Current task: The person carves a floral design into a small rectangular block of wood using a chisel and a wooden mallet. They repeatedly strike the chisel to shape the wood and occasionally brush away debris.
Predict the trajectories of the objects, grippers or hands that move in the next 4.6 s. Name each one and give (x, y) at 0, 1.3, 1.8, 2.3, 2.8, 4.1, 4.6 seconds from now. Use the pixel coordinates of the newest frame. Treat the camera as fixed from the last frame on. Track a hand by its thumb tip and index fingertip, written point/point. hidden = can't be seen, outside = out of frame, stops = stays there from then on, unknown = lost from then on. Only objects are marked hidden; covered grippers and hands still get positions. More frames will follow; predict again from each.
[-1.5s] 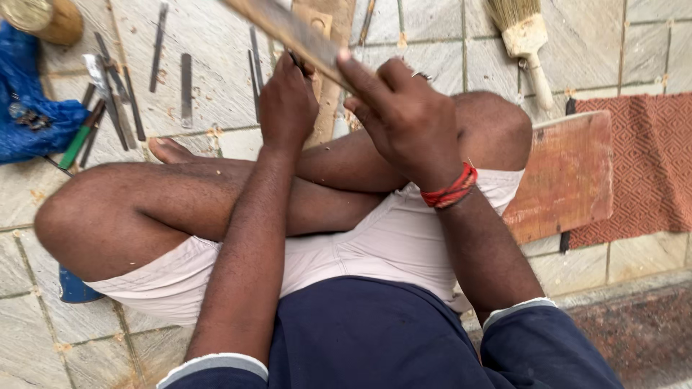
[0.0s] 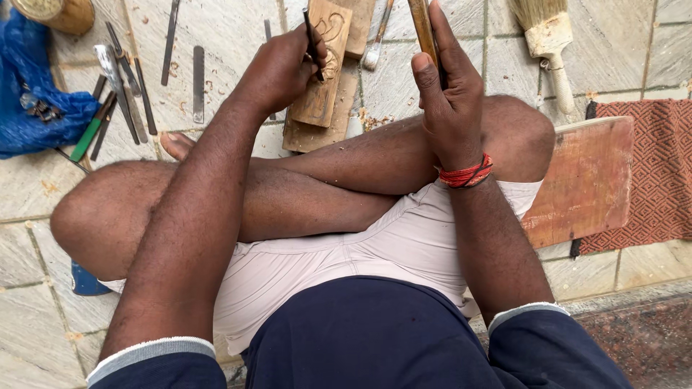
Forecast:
flat wooden mallet stick: (425, 32) (340, 38) (367, 34) (392, 38) (406, 40) (412, 38) (420, 41)
thin dark steel chisel with flared tip: (313, 43) (325, 66) (327, 66) (325, 53) (321, 51) stops
left hand: (315, 65)/(319, 55) (317, 75)/(326, 67) (317, 68)/(322, 72) (320, 72)/(325, 64) (319, 72)/(320, 64) (321, 68)/(321, 58) (323, 67)/(325, 58)
right hand: (416, 62)/(441, 17) (362, 87)/(367, 41) (369, 84)/(383, 39) (388, 86)/(406, 30) (399, 87)/(409, 40) (411, 70)/(423, 27) (423, 76)/(436, 29)

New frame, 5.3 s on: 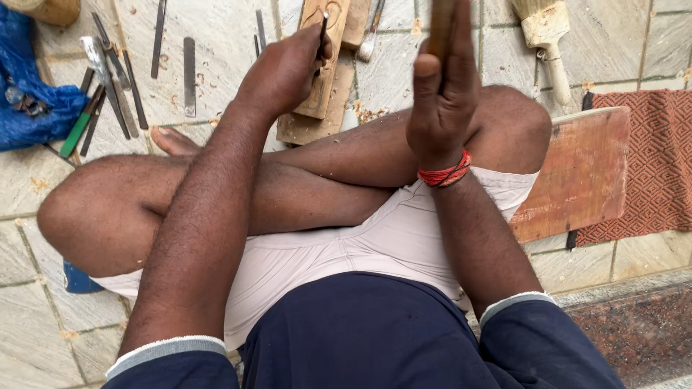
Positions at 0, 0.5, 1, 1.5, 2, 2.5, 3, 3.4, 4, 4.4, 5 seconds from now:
flat wooden mallet stick: (440, 30) (447, 30) (412, 30) (402, 28) (399, 29) (416, 26) (377, 29) (434, 11) (431, 12) (431, 14) (426, 25)
thin dark steel chisel with flared tip: (322, 41) (320, 41) (318, 42) (311, 41) (304, 41) (297, 39) (277, 27) (212, 51) (211, 58) (226, 49) (226, 49)
narrow dark steel chisel: (256, 46) (256, 46) (256, 46) (256, 46) (256, 46) (256, 46) (256, 46) (256, 46) (256, 46) (256, 46) (300, 32)
left hand: (314, 58)/(323, 52) (315, 57)/(322, 52) (316, 59)/(319, 51) (313, 59)/(314, 50) (309, 60)/(311, 51) (306, 59)/(309, 50) (291, 43)/(293, 35) (223, 65)/(220, 55) (266, 88)/(240, 85) (259, 61)/(248, 62) (309, 51)/(309, 36)
right hand: (406, 63)/(439, 8) (404, 62)/(439, 12) (394, 66)/(433, 14) (380, 66)/(408, 14) (372, 66)/(400, 18) (389, 58)/(419, 9) (377, 70)/(402, 18) (430, 42)/(444, 1) (434, 39)/(435, 13) (432, 40)/(434, 16) (427, 42)/(433, 12)

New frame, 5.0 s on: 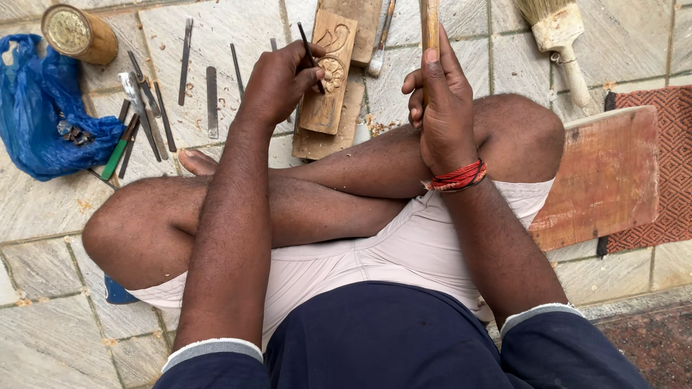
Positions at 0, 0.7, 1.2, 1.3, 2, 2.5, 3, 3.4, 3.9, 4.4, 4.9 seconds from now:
flat wooden mallet stick: (430, 38) (368, 30) (352, 35) (393, 37) (362, 33) (336, 35) (394, 42) (399, 45) (431, 48) (385, 53) (355, 40)
narrow dark steel chisel: (309, 54) (324, 58) (323, 61) (321, 53) (332, 64) (332, 66) (314, 57) (322, 60) (323, 62) (323, 61) (336, 71)
left hand: (321, 69)/(321, 56) (327, 74)/(323, 69) (325, 74)/(322, 66) (325, 73)/(322, 66) (330, 78)/(324, 68) (331, 81)/(326, 67) (322, 68)/(321, 61) (327, 74)/(323, 63) (329, 72)/(327, 64) (329, 75)/(326, 67) (330, 78)/(327, 62)
right hand: (432, 54)/(438, 25) (373, 73)/(383, 20) (358, 74)/(371, 20) (376, 62)/(396, 8) (362, 79)/(367, 29) (356, 86)/(357, 36) (389, 72)/(414, 21) (394, 73)/(418, 25) (421, 81)/(453, 27) (376, 86)/(398, 33) (360, 86)/(375, 35)

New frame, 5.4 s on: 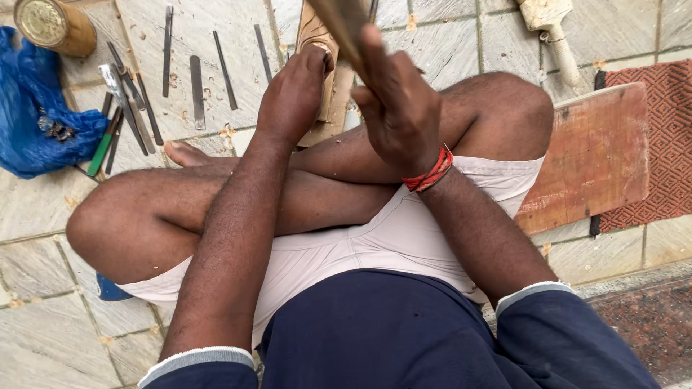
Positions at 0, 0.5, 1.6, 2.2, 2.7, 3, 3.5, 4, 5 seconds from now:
flat wooden mallet stick: (346, 30) (388, 31) (400, 23) (421, 7) outside outside (412, 0) (408, 4) (276, 15)
narrow dark steel chisel: (325, 65) (309, 58) (252, 30) (236, 65) stops
long slender fine-tipped chisel: hidden hidden (288, 88) (288, 88) (286, 73) (275, 94) (283, 80) (280, 31) (267, 49)
left hand: (316, 68)/(319, 62) (313, 66)/(312, 54) (270, 43)/(262, 32) (242, 68)/(231, 63) (286, 84)/(275, 84) (261, 45)/(253, 48) (284, 82)/(272, 87) (280, 24)/(269, 21) (283, 59)/(278, 54)
right hand: (345, 90)/(361, 40) (381, 62)/(409, 11) (389, 53)/(413, 5) (424, 37)/(430, 6) (420, 36)/(430, 5) (417, 35)/(427, 4) (415, 34)/(424, 5) (412, 37)/(423, 6) (303, 57)/(293, 19)

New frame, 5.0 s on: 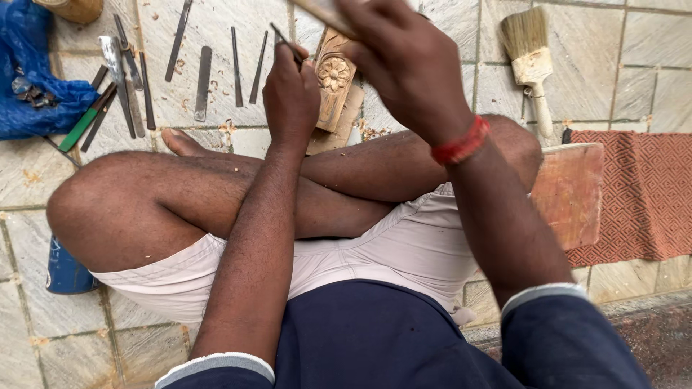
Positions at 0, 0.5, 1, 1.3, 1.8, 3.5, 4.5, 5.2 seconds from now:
flat wooden mallet stick: (330, 16) (268, 12) (240, 5) (236, 5) (269, 6) hidden (445, 24) (438, 30)
long slender fine-tipped chisel: (294, 51) (291, 56) (288, 57) (288, 59) (295, 40) (327, 36) (322, 52) (317, 48)
left hand: (304, 64)/(300, 58) (302, 62)/(296, 58) (297, 64)/(294, 58) (297, 65)/(295, 59) (316, 57)/(313, 53) (330, 48)/(331, 46) (327, 66)/(328, 63) (331, 68)/(329, 59)
right hand: (347, 59)/(345, 23) (315, 32)/(308, 11) (303, 26)/(299, 11) (307, 22)/(301, 13) (328, 30)/(324, 10) unknown

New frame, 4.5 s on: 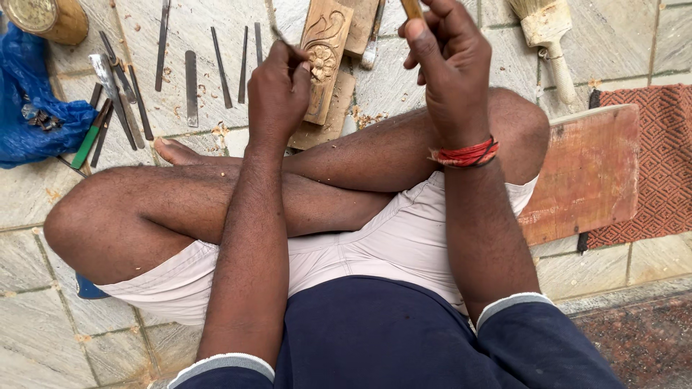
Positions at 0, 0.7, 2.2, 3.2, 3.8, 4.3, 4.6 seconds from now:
flat wooden mallet stick: (412, 9) (408, 15) (349, 31) (389, 36) (383, 36) (329, 35) (386, 37)
long slender fine-tipped chisel: (292, 51) (285, 47) (310, 54) (298, 45) (294, 44) (317, 58) (292, 41)
left hand: (303, 63)/(303, 59) (306, 65)/(303, 55) (314, 69)/(315, 67) (307, 63)/(311, 61) (306, 58)/(308, 56) (316, 68)/(320, 64) (307, 58)/(311, 54)
right hand: (413, 26)/(413, 3) (407, 34)/outside (359, 70)/(364, 23) (381, 68)/(408, 14) (371, 63)/(389, 10) (353, 78)/(363, 22) (372, 60)/(394, 8)

